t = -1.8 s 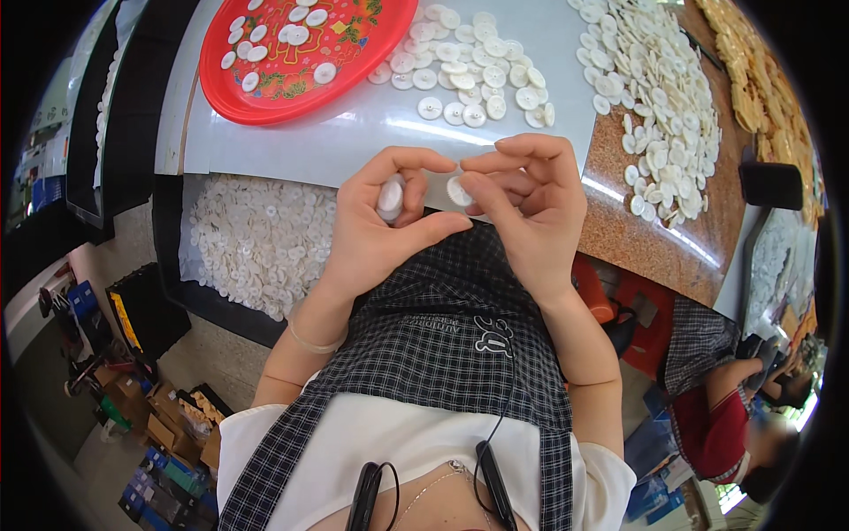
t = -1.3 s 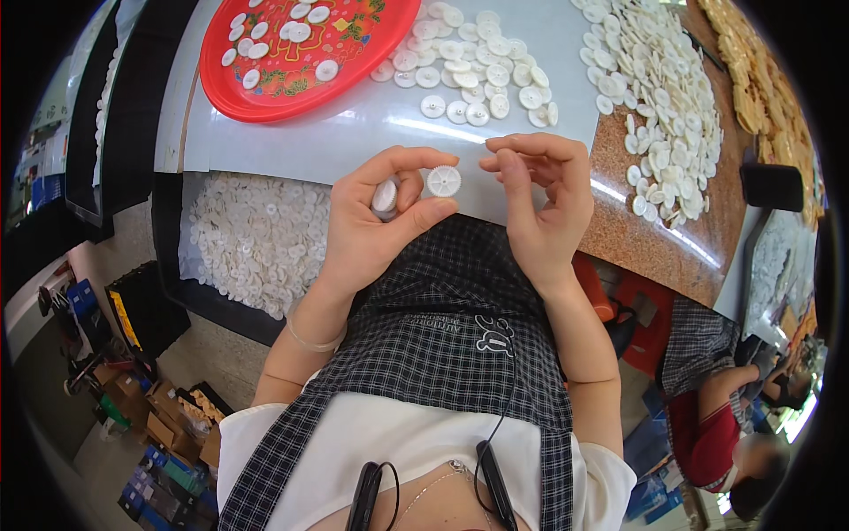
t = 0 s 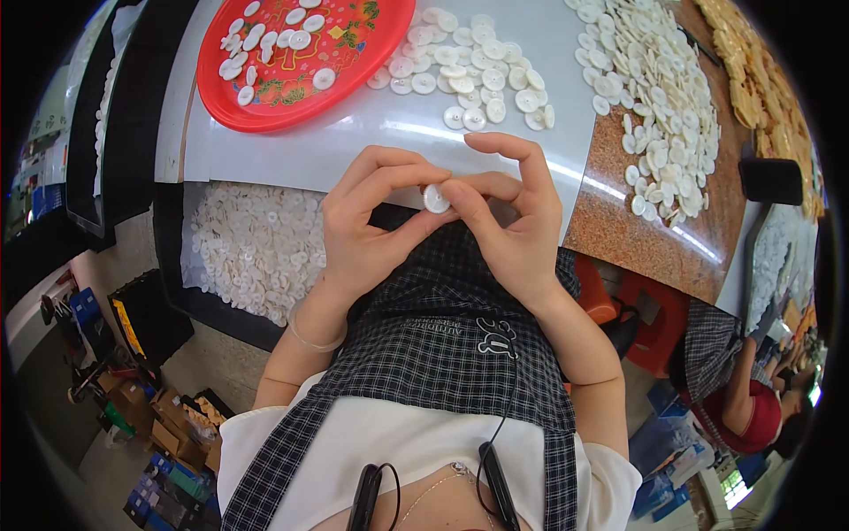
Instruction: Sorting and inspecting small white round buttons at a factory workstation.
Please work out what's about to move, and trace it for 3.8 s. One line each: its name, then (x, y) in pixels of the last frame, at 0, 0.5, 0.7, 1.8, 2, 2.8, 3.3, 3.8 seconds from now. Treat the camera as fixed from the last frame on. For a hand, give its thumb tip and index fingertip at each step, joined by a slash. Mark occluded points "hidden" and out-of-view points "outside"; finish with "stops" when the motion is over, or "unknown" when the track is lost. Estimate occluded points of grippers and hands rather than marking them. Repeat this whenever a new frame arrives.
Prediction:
white round button: (436, 198) (424, 189) (405, 168) (408, 182) (404, 182) (396, 178) hidden hidden
white round button: (455, 117) (456, 143) (466, 155) (470, 172) (464, 171) (454, 169) hidden hidden
white round button: (474, 118) (483, 150) (487, 162) hidden hidden (481, 164) (441, 192) (424, 196)
left hand: (441, 215)/(438, 172) (445, 221)/(443, 166) (443, 209)/(432, 152) (481, 199)/(471, 155) (477, 200)/(465, 152) (463, 198)/(451, 148) (313, 212)/(290, 185) (442, 214)/(428, 181)
right hand: (451, 192)/(471, 141) (482, 176)/(479, 149) (487, 174)/(490, 151) (491, 164)/(474, 128) (489, 171)/(464, 135) (471, 175)/(491, 156) (435, 203)/(453, 172) (477, 149)/(488, 112)

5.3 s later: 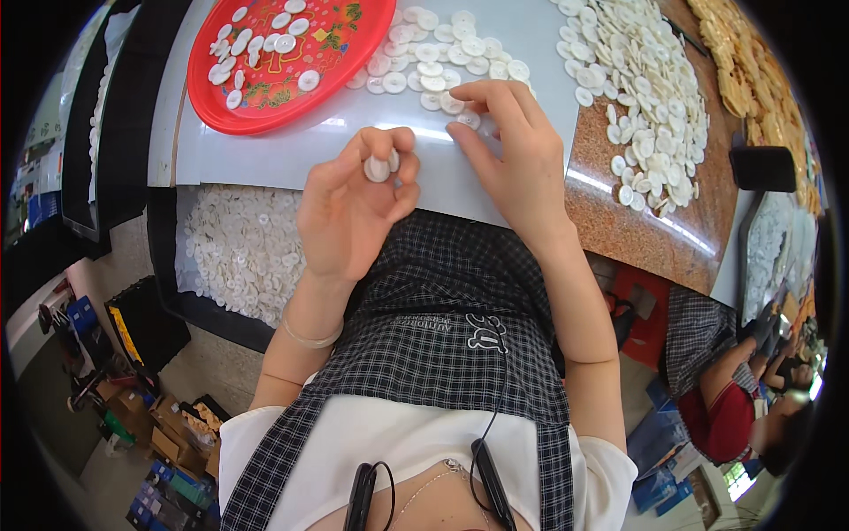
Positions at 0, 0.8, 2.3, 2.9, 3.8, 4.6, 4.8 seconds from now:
bunch of white buttons: (381, 166) (385, 194) (408, 200) (393, 193) (368, 181) (349, 196) (381, 199)
white round button: hidden hidden hidden (457, 140) (386, 162) hidden hidden
white round button: hidden hidden hidden hidden (439, 125) (414, 145) (422, 174)
left hand: (348, 129)/(396, 139) (444, 188)/(445, 153) (385, 141)/(441, 180) (403, 158)/(414, 170) (417, 176)/(405, 163) (357, 152)/(378, 135) (444, 205)/(443, 171)
right hand: (463, 127)/(463, 96) (470, 168)/(459, 137) (457, 131)/(438, 105) (456, 148)/(467, 109) (452, 144)/(446, 125) (418, 161)/(413, 134) (431, 184)/(426, 168)

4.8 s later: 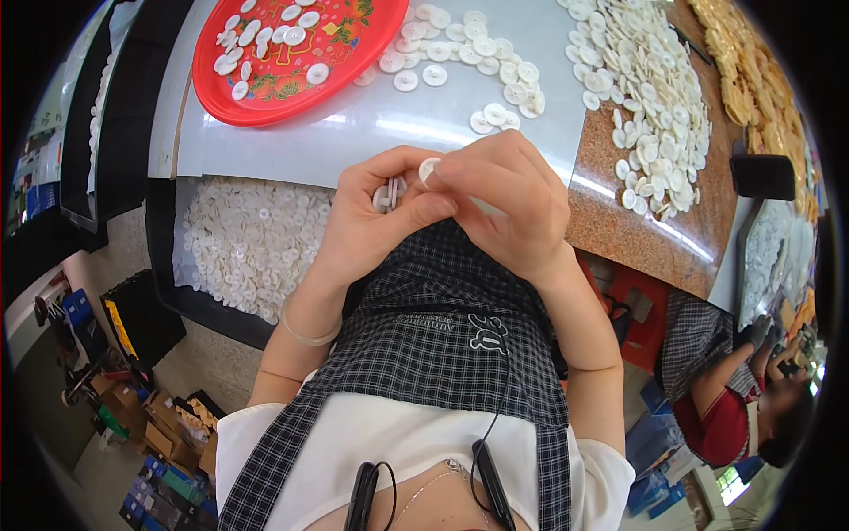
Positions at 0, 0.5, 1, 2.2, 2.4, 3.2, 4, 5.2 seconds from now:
bunch of white buttons: (389, 195) (384, 194) (385, 190) (424, 207) (416, 209) (429, 198) (406, 187) (351, 172)
white round button: hidden hidden hidden (514, 141) (514, 141) (480, 193) (442, 173) hidden
white round button: hidden hidden hidden hidden hidden hidden (477, 138) (370, 98)
left hand: (452, 203)/(451, 169) (458, 210)/(454, 164) (443, 191)/(434, 156) (488, 227)/(487, 183) (486, 224)/(484, 189) (491, 223)/(481, 175) (456, 198)/(448, 162) (320, 92)/(394, 86)
right hand: (439, 181)/(438, 165) (489, 145)/(493, 114) (482, 144)/(482, 120) (495, 205)/(517, 183) (493, 205)/(516, 184) (485, 204)/(503, 181) (475, 161)/(485, 118) (521, 141)/(544, 105)

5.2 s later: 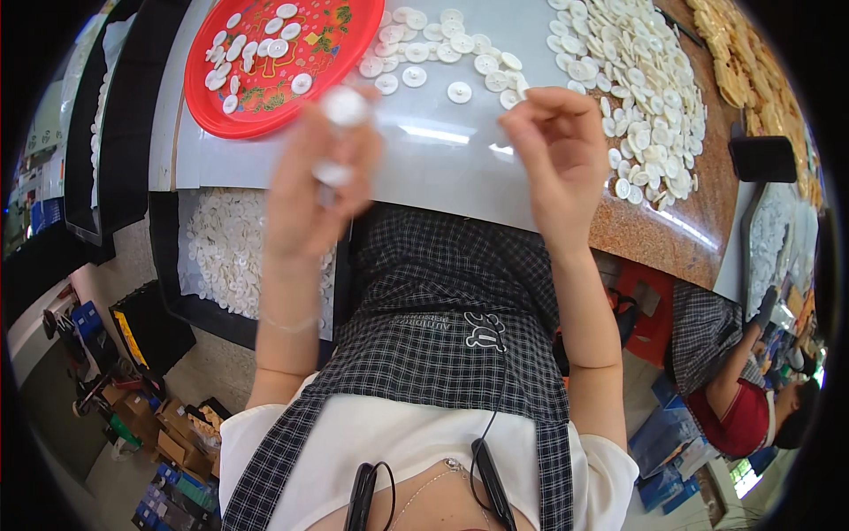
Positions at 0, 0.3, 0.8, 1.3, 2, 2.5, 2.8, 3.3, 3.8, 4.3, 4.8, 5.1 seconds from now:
red plastic tray: (283, 53) (283, 53) (267, 51) (286, 50) (320, 51) stops
white round button: hidden hidden hidden hidden (382, 139) (444, 173) (429, 167) (393, 154) (402, 196) (391, 190) (331, 152) hidden
white round button: hidden hidden hidden hidden hidden hidden hidden hidden (454, 196) (439, 185) (374, 123) hidden
white round button: hidden hidden hidden hidden hidden hidden (456, 124) (456, 124) (456, 124) (459, 131) (467, 161) (464, 176)
left hand: (295, 105)/(369, 92) (198, 48)/(182, 38) (308, 100)/(304, 79) (327, 104)/(331, 83) (383, 150)/(384, 138) (411, 158)/(460, 140) (390, 151)/(452, 149) (359, 138)/(416, 138) (469, 221)/(467, 174) (458, 214)/(455, 164) (405, 143)/(391, 93) (377, 147)/(373, 108)
right hand: (499, 135)/(520, 97) (488, 115)/(490, 93) (357, 92)/(374, 8) (392, 152)/(368, 118) (510, 111)/(514, 87) (477, 181)/(492, 121) (475, 183)/(462, 154) (473, 228)/(468, 199) (475, 191)/(488, 148) (465, 148)/(465, 125) (478, 153)/(476, 135) (466, 209)/(470, 188)

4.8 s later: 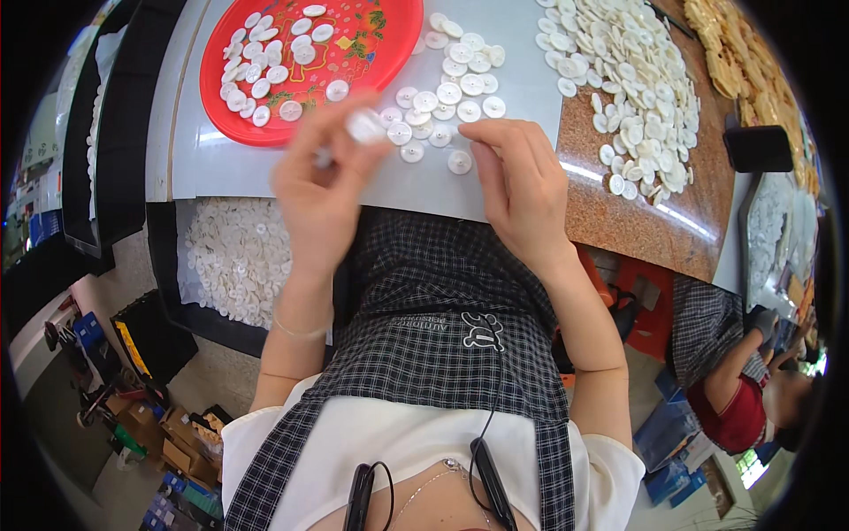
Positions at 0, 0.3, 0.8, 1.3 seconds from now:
white round button: (459, 162) (456, 177) (417, 209) (374, 192)
left hand: (396, 146)/(380, 97) (368, 151)/(363, 112) (426, 226)/(429, 182) (403, 213)/(388, 164)
right hand: (470, 153)/(467, 136) (460, 210)/(463, 189) (430, 203)/(446, 156) (407, 168)/(387, 125)

